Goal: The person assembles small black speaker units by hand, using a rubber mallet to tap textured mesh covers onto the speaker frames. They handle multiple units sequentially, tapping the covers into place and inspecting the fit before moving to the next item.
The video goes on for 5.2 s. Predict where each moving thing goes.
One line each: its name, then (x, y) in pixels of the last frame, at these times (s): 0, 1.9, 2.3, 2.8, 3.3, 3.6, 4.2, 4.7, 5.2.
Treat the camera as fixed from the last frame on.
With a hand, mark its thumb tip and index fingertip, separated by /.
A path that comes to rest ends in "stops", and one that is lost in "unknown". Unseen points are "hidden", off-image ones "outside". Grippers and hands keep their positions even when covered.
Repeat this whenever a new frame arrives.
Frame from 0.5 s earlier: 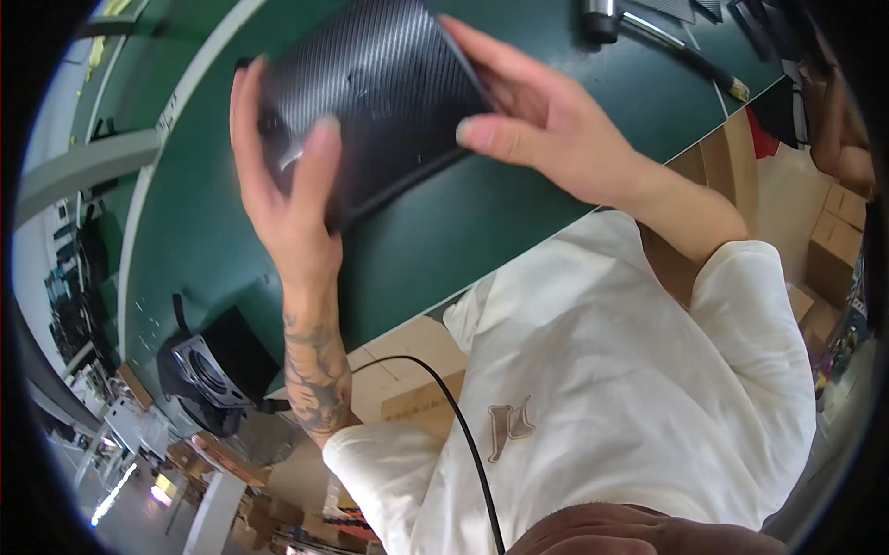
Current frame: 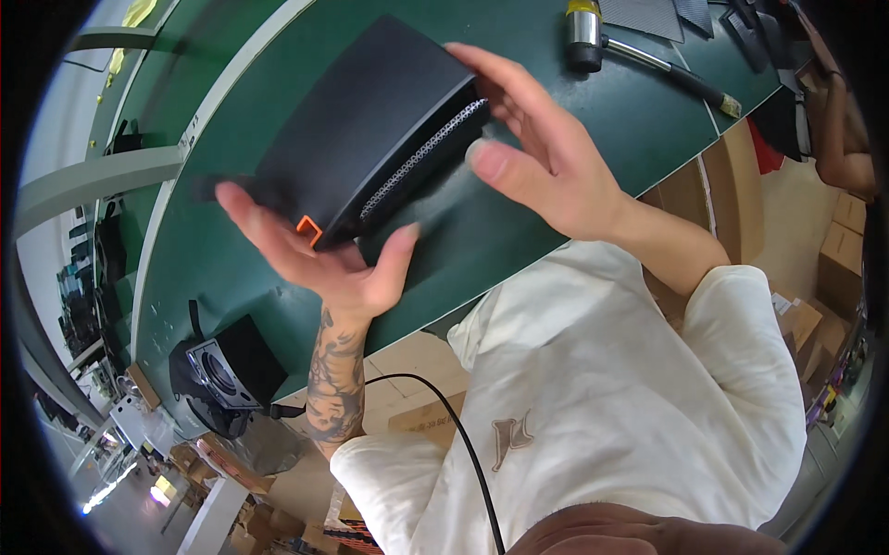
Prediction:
black speaker with mesh cover: (369, 133) (356, 151) (367, 98) (385, 125) (371, 203) (370, 192) (375, 190) (372, 193) (373, 200)
yellow and black rubber mallet: (633, 54) (633, 54) (633, 54) (633, 54) (633, 54) (612, 45) (318, 82) (326, 66) (482, 131)
left hand: (402, 212)/(226, 210) (307, 178)/(245, 138) (321, 200)/(242, 146) (414, 195)/(264, 104) (288, 141)/(302, 124) (320, 163)/(270, 119) (335, 171)/(291, 120) (328, 170)/(290, 126) (324, 166)/(292, 130)
right hand: (469, 160)/(453, 63) (394, 145)/(345, 34) (437, 153)/(376, 8) (431, 176)/(380, 70) (615, 74)/(588, 16) (624, 57)/(584, 20) (360, 61)/(307, 77) (386, 56)/(387, 64) (527, 131)/(439, 112)

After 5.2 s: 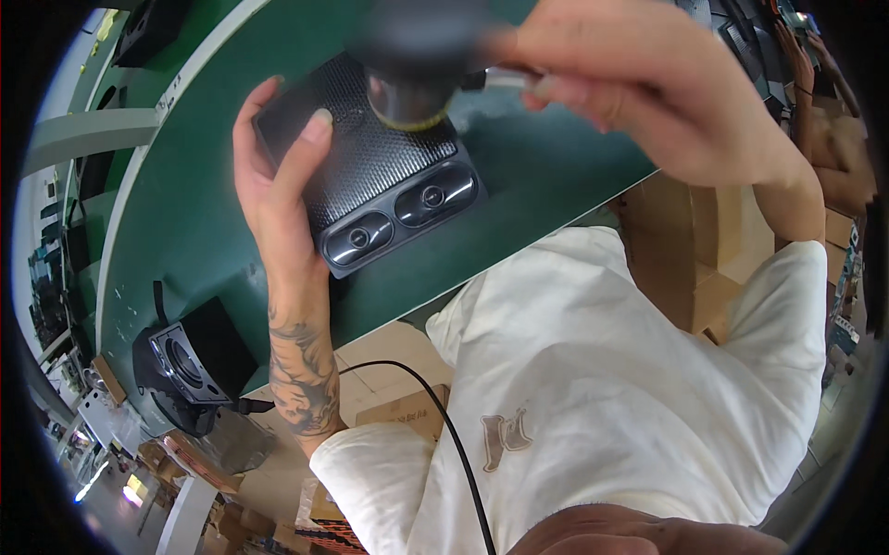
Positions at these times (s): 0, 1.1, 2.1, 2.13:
black speaker with mesh cover: (369, 164) (391, 144) (386, 134) (386, 134)
yellow and black rubber mallet: (521, 80) (399, 147) (587, 61) (587, 61)
left hand: (322, 118)/(285, 85) (268, 113)/(289, 75) (342, 130)/(310, 62) (365, 134)/(322, 56)
right hand: (563, 88)/(478, 55) (457, 136)/(355, 116) (584, 160)/(578, 134) (583, 179)/(578, 155)

